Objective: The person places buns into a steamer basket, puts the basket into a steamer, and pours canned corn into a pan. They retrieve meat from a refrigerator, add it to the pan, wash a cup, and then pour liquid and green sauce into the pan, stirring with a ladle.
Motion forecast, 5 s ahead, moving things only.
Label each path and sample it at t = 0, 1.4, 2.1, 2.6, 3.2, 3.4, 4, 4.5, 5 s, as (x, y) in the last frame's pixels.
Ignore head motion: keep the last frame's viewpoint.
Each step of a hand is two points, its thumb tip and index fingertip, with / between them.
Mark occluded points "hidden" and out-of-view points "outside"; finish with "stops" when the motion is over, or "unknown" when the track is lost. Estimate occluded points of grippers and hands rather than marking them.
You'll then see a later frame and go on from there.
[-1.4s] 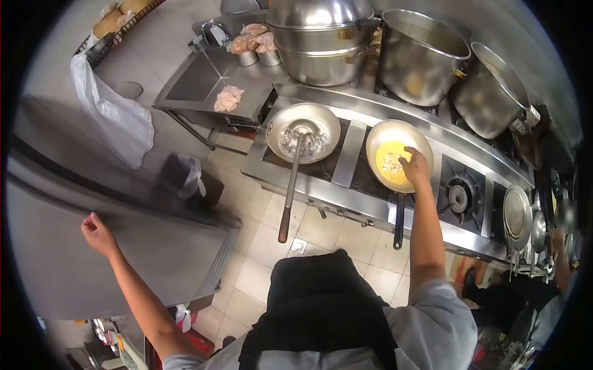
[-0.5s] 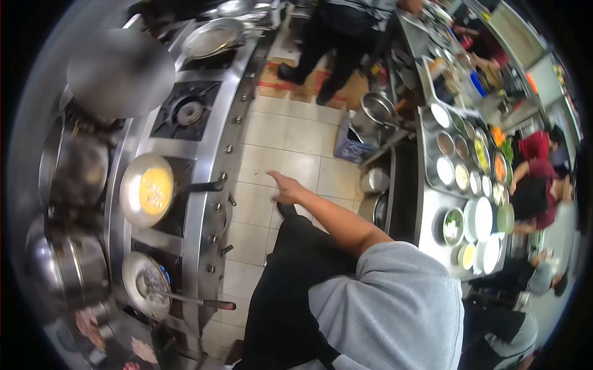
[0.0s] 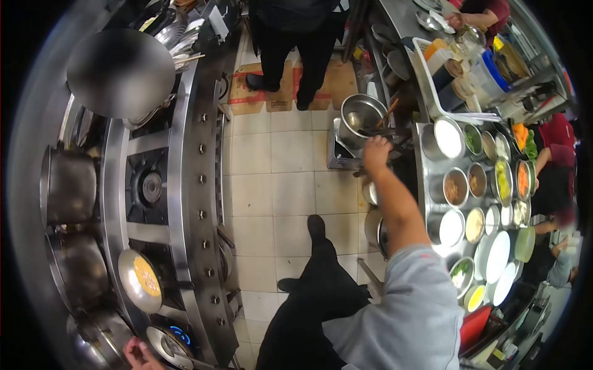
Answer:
frying pan with yellow corn mixture: (142, 280) (142, 283) (133, 281) (94, 248) (69, 218) (66, 217) (63, 227) (90, 248) (64, 229)
long steel ladle with brown handle: (382, 133) (23, 217) (26, 204) (22, 182) (22, 184) (19, 186) hidden (59, 283) hidden
left hand: (140, 345)/(133, 343) (172, 285)/(177, 283) (167, 291)/(167, 294) (123, 269)/(122, 272) (83, 228)/(84, 231) (79, 229)/(80, 235) (81, 258)/(82, 261) (113, 275)/(114, 277) (83, 257)/(84, 260)
right hand: (370, 148)/(374, 143) (100, 181)/(96, 172) (45, 172)/(47, 166) (36, 162)/(38, 157) (18, 171)/(22, 177) unknown

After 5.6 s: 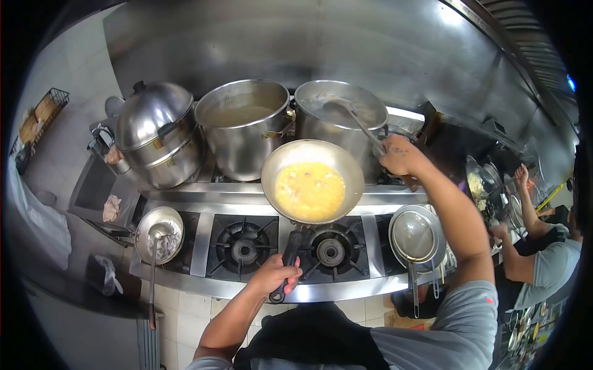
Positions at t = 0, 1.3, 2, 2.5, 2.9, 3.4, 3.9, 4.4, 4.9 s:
frying pan with yellow corn mixture: (312, 183) (308, 165) (263, 219) (240, 243) stops
long steel ladle with brown handle: (371, 137) (368, 132) (289, 270) (323, 207) (351, 131) (354, 118) (357, 112) (277, 226) (250, 281)
left hand: (301, 269)/(296, 266) (286, 246)/(282, 244) (249, 297)/(246, 293) (240, 306)/(238, 302) (243, 304)/(241, 299) (239, 305)/(238, 300) (236, 306)/(235, 301) (235, 304)/(236, 300) (228, 306)/(229, 304)
right hand: (388, 151)/(389, 149) (398, 125)/(378, 134) (309, 327)/(311, 306) (353, 260)/(338, 241) (355, 142)/(358, 145) (369, 111)/(364, 119) (382, 104)/(369, 113) (319, 244)/(287, 240) (260, 313)/(259, 305)

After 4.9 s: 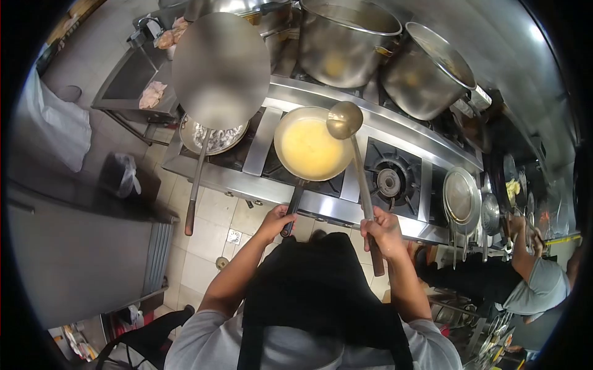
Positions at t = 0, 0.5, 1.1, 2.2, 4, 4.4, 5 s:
long steel ladle with brown handle: (361, 180) (381, 173) (467, 74) (383, 19) hidden hidden hidden
left hand: (295, 212)/(293, 209) (251, 229)/(251, 234) (250, 270)/(250, 271) (165, 210)/(167, 209) (251, 296)/(270, 284) outside (229, 333)/(236, 320)
right hand: (366, 219)/(362, 211) (435, 196)/(417, 189) (496, 90)/(486, 87) (348, 22)/(358, 21) outside outside outside

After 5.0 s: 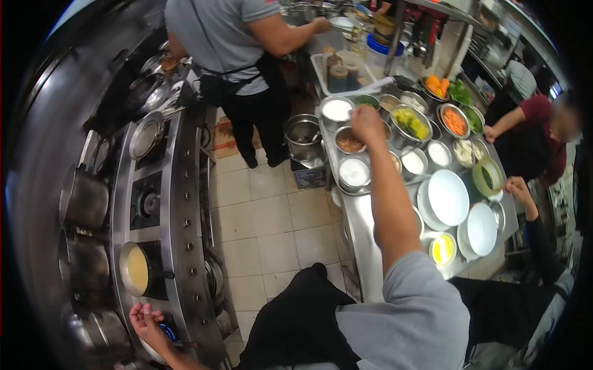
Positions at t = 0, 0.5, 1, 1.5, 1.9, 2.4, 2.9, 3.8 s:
steel cup of white liquid: (337, 113) (337, 108) (325, 97) (170, 156) (124, 330) outside outside outside
left hand: (142, 305)/(138, 301) (188, 364)/(187, 364) outside outside outside outside outside outside
right hand: (351, 109)/(356, 113) (348, 117)/(351, 116) (337, 95)/(340, 97) (180, 140)/(189, 141) (120, 327)/(121, 327) outside outside outside

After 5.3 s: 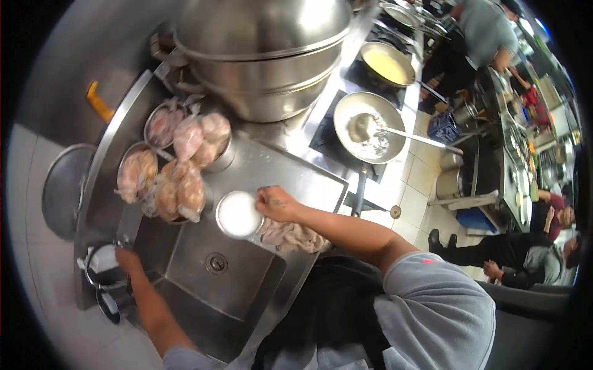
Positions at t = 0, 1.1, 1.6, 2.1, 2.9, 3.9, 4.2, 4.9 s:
steel cup of white liquid: (239, 215) (254, 206) (252, 208) (251, 208) (263, 207) (261, 207) (267, 206) (279, 202)
chrome faucet lever: (124, 244) hidden hidden hidden hidden (150, 242) stops
left hand: (125, 247)/(120, 246) (255, 216)/(236, 192) (254, 213)/(233, 194) (254, 209)/(231, 197) (265, 211)/(245, 202) (260, 203)/(243, 202) (255, 203)/(248, 200) (302, 219)/(289, 215)
right hand: (257, 202)/(262, 201) (439, 151)/(439, 149) (440, 158)/(439, 155) (436, 165)/(432, 166) (445, 151)/(443, 144) (447, 159)/(443, 153) (441, 155)/(438, 148) (439, 150)/(434, 139)

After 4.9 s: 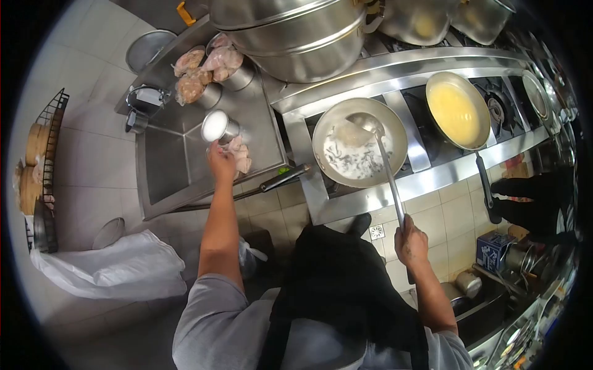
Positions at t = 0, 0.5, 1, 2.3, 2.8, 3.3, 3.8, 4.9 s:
long steel ladle with reddish wooden grip: (390, 180) (385, 187) (389, 188) (370, 193) (377, 194) (379, 190) (374, 197) (373, 196)
left hand: (226, 150)/(220, 140) (216, 126)/(212, 116) (221, 130)/(217, 110) (222, 129)/(217, 114) (218, 122)/(216, 117) (218, 134)/(219, 111) (224, 125)/(220, 114) (221, 125)/(219, 116)
right hand: (400, 229)/(407, 213) (401, 228)/(392, 222) (388, 236)/(393, 226) (373, 235)/(370, 229) (375, 237)/(375, 227) (380, 237)/(386, 226) (371, 240)/(373, 231) (376, 238)/(374, 229)

